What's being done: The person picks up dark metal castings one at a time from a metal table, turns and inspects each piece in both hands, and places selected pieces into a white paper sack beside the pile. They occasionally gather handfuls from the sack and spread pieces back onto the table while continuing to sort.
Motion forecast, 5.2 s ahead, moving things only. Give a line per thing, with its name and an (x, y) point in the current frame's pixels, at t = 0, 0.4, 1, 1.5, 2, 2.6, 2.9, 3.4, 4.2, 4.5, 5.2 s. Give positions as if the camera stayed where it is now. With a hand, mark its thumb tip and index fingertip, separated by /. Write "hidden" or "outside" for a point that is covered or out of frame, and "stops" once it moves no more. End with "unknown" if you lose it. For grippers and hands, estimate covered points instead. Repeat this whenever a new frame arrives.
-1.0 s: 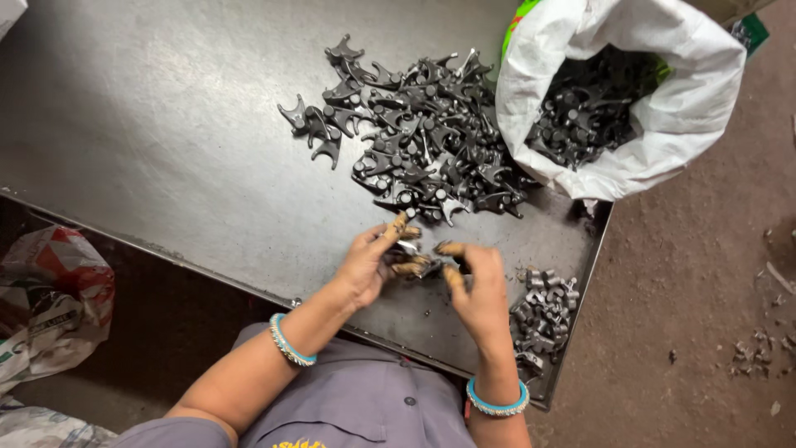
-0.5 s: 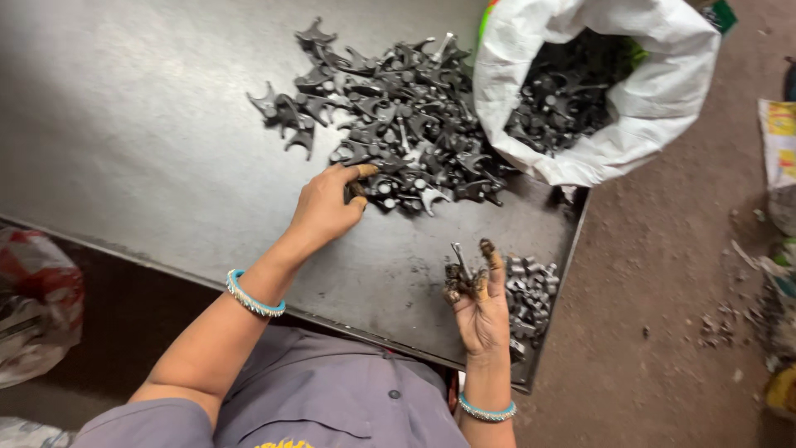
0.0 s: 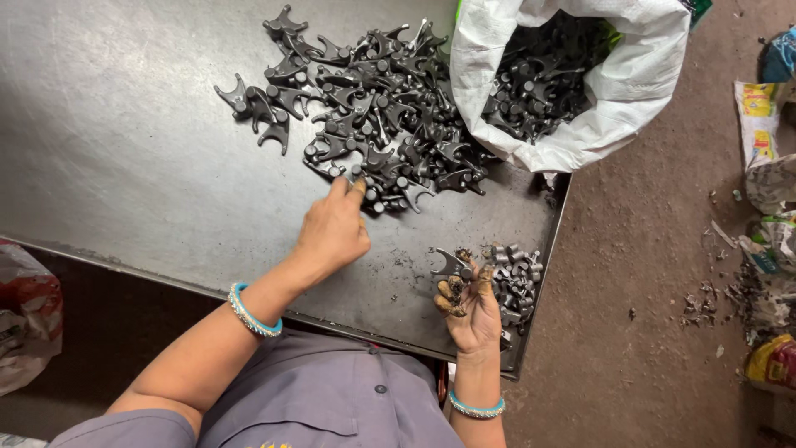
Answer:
bunch of dark forked metal castings: hidden (374, 238) (345, 247) (390, 261) (362, 262) (382, 273) (359, 244) (388, 222) hidden hidden hidden
dark forked metal casting: hidden hidden (392, 253) (465, 264) hidden hidden hidden hidden hidden hidden hidden
dark forked metal casting: hidden hidden hidden hidden (410, 244) (461, 250) hidden hidden hidden hidden hidden
dark forked metal casting: hidden hidden hidden hidden hidden hidden hidden hidden hidden (388, 201) (403, 229)
left hand: (352, 222)/(359, 181) (384, 231)/(389, 217) (360, 234)/(368, 219) (410, 268)/(417, 245) (375, 236)/(390, 231) (404, 249)/(421, 242) (364, 206)/(382, 214) (392, 187)/(408, 195) (376, 195)/(387, 155) (379, 224)/(383, 184) (376, 222)/(394, 239)
right hand: (487, 276)/(472, 268) (458, 264)/(462, 251) (401, 260)/(420, 238) (489, 269)/(483, 262) (424, 265)/(436, 234) (483, 255)/(469, 247) (412, 257)/(429, 237) (456, 234)/(456, 225) (418, 219)/(409, 197) (436, 254)/(451, 234) (423, 242)/(424, 217)

